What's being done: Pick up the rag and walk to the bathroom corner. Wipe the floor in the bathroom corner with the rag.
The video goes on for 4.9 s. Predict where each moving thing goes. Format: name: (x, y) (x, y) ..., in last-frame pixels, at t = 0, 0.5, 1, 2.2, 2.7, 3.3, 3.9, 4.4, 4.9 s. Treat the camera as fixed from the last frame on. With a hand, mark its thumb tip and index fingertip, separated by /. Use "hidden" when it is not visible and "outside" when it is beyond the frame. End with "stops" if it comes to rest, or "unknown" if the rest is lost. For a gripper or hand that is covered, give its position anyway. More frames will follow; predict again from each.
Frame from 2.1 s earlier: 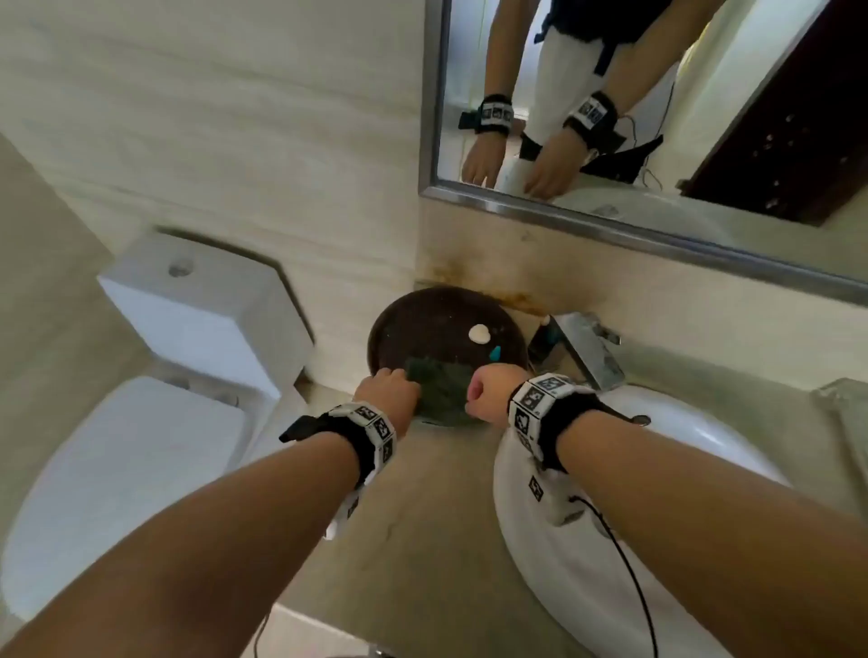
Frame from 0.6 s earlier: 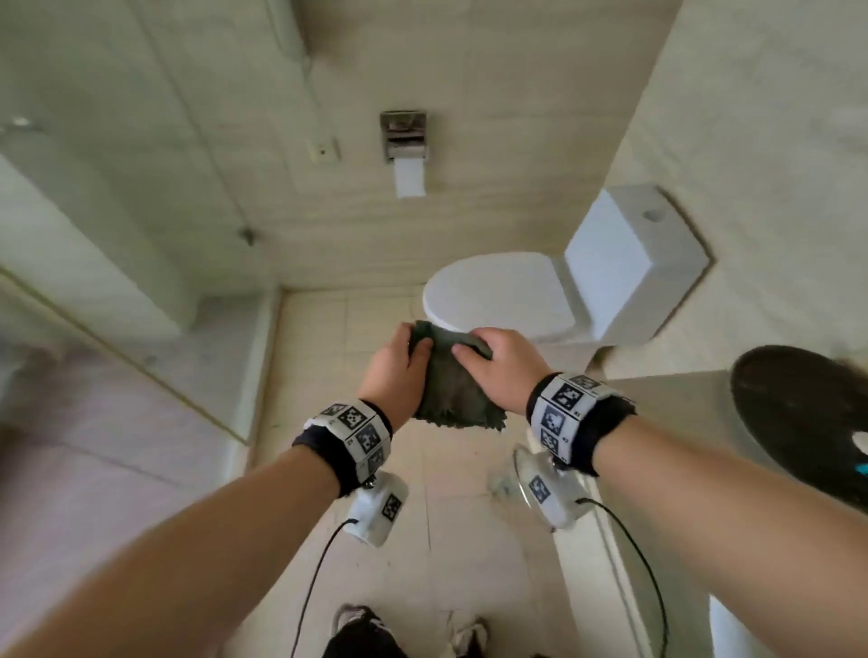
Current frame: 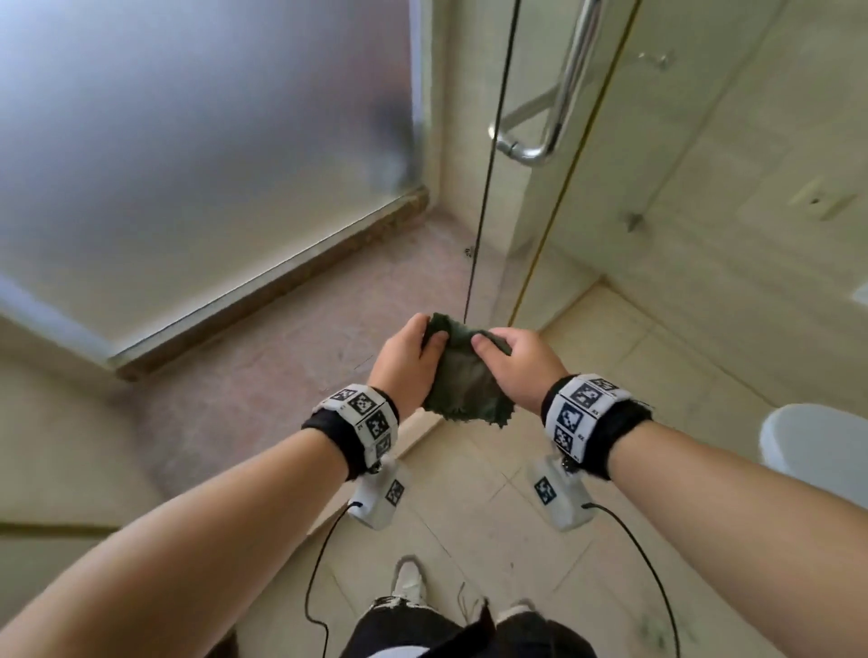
dark green rag: (464, 373) (324, 334) (208, 312) (49, 256) (62, 282) (153, 405) (169, 421) (163, 448) (166, 471)
left hand: (444, 327)/(443, 334) (289, 324)/(293, 326) (168, 310)/(175, 308) (23, 317)/(20, 305) (62, 319)/(62, 327) (170, 410)/(158, 421) (210, 441)/(181, 469) (211, 442)/(182, 469) (211, 442)/(183, 478)
right hand: (472, 336)/(467, 348) (314, 309)/(320, 318) (181, 295)/(194, 301) (27, 253)/(36, 260) (54, 277)/(63, 283) (169, 403)/(162, 405) (175, 424)/(154, 429) (173, 451)/(149, 458) (179, 477)/(152, 479)

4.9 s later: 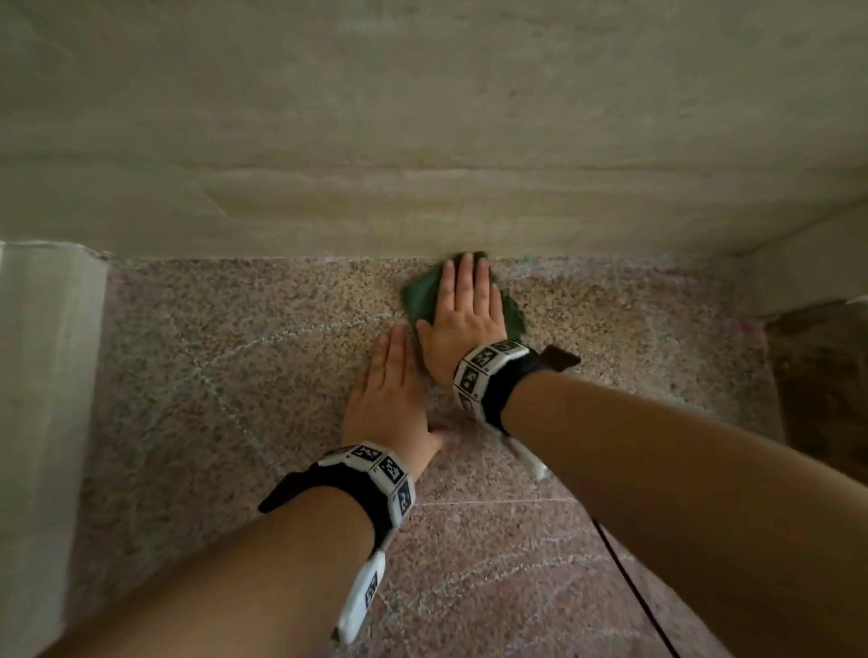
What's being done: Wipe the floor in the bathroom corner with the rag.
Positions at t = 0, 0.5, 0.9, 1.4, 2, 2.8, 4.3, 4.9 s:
dark green rag: (458, 298) (565, 291) (574, 336) (540, 371) (670, 360) (617, 353) (722, 288) (745, 286)
left hand: (460, 425)/(404, 327) (457, 426)/(403, 330) (460, 426)/(402, 332) (488, 437)/(456, 337) (496, 444)/(459, 339) stops
right hand: (423, 318)/(458, 264) (524, 292)/(588, 274) (539, 349)/(565, 298) (493, 386)/(529, 331) (621, 349)/(679, 327) (560, 353)/(611, 314) (680, 294)/(739, 266) (677, 291)/(721, 264)

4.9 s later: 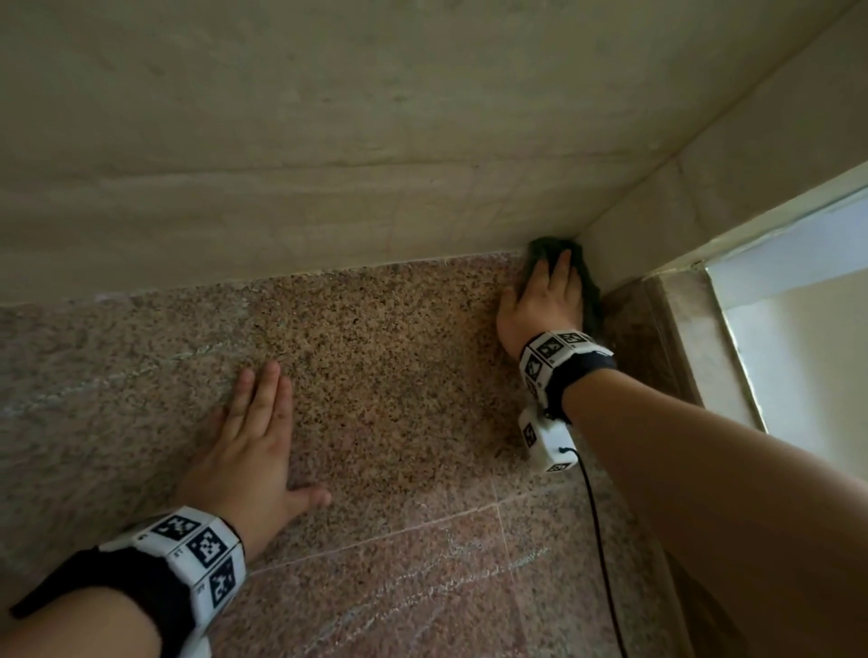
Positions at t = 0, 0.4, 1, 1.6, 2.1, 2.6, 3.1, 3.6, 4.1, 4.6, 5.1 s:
dark green rag: (560, 274) (495, 289) (492, 286) (534, 264) (524, 271) (518, 272) (453, 311) (447, 306) (449, 309) (455, 451) (530, 440)
right hand: (511, 285)/(548, 254) (375, 311)/(389, 257) (508, 270)/(513, 258) (521, 279)/(536, 252) (505, 300)/(509, 254) (496, 289)/(511, 275) (441, 312)/(446, 324) (409, 331)/(437, 294) (403, 325)/(453, 278) (426, 482)/(448, 415) (485, 460)/(533, 415)

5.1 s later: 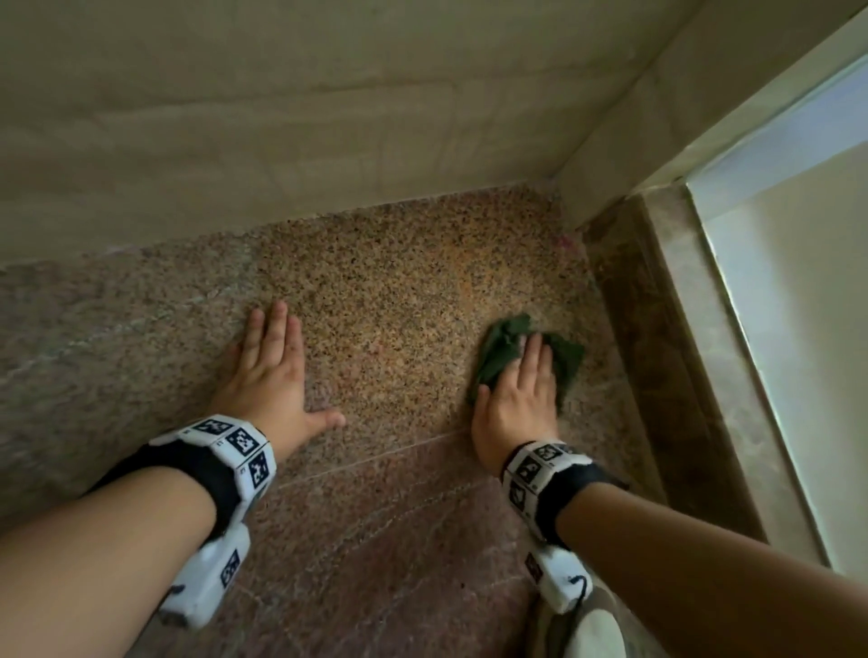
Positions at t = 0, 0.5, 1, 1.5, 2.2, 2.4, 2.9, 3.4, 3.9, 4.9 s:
dark green rag: (525, 360) (585, 380) (390, 482) (576, 438) (523, 443) (512, 449) (513, 434) (350, 475) (482, 373) (267, 375)
left hand: (351, 408)/(288, 313) (351, 412)/(290, 312) (349, 410)/(289, 309) (349, 411)/(290, 308) (349, 413)/(290, 312) (349, 412)/(291, 311) (347, 413)/(290, 313) (346, 412)/(290, 312) (341, 406)/(292, 313) (279, 418)/(291, 354)
right hand: (484, 382)/(527, 340) (548, 405)/(589, 366) (359, 541)/(375, 468) (517, 454)/(572, 440) (500, 443)/(546, 413) (472, 442)/(529, 411) (484, 445)/(522, 395) (308, 521)/(335, 443) (435, 379)/(487, 343) (334, 390)/(371, 322)

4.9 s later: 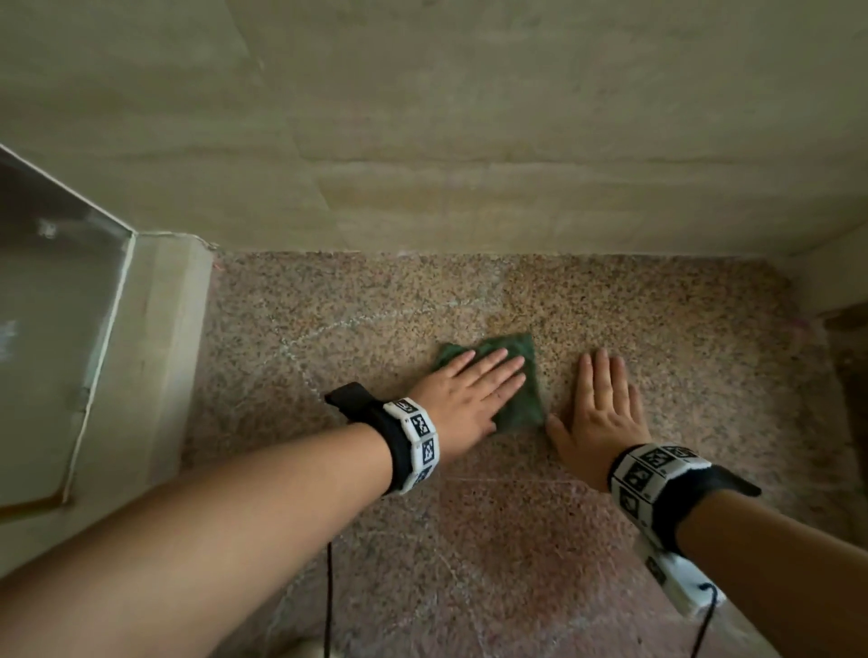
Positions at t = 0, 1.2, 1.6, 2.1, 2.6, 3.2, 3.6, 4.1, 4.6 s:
dark green rag: (494, 379) (348, 286) (327, 335) (240, 327) (242, 327) (306, 277) (376, 296) (224, 378) (292, 376)
left hand: (496, 419)/(518, 366) (364, 322)/(362, 274) (364, 372)/(350, 322) (274, 350)/(244, 311) (282, 330)/(236, 303) (351, 278)/(307, 252) (405, 330)/(393, 284) (264, 398)/(226, 364) (319, 412)/(309, 363)
right hand: (547, 407)/(589, 355) (539, 412)/(587, 357) (536, 408)/(585, 358) (451, 398)/(484, 340) (450, 403)/(483, 346) (455, 409)/(483, 351) (457, 411)/(484, 359) (451, 401)/(482, 339) (452, 402)/(480, 340)

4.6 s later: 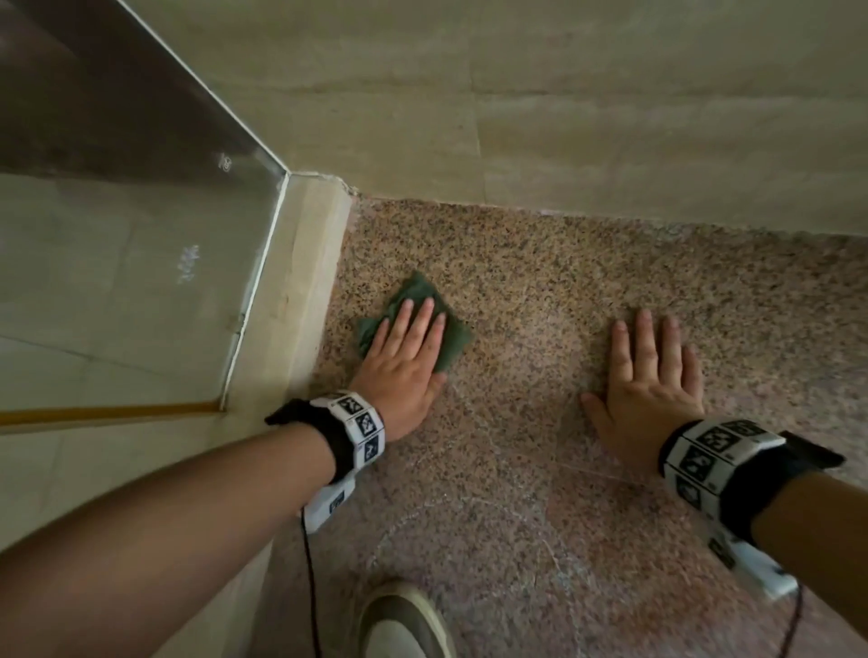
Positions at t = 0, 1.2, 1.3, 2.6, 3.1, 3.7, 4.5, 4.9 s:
dark green rag: (414, 330) (369, 371) (371, 372) (563, 404) (366, 415) (369, 423) (403, 442) (505, 500)
left hand: (436, 370)/(430, 320) (401, 386)/(390, 340) (408, 387)/(397, 339) (593, 465)/(607, 398) (401, 431)/(380, 379) (397, 450)/(389, 394) (437, 491)/(434, 422) (528, 560)/(549, 493)
right hand: (580, 385)/(624, 321) (581, 386)/(625, 321) (582, 386)/(625, 321) (637, 415)/(673, 337) (638, 413)/(673, 335) (549, 467)/(564, 396) (546, 479)/(565, 400) (633, 510)/(665, 437)

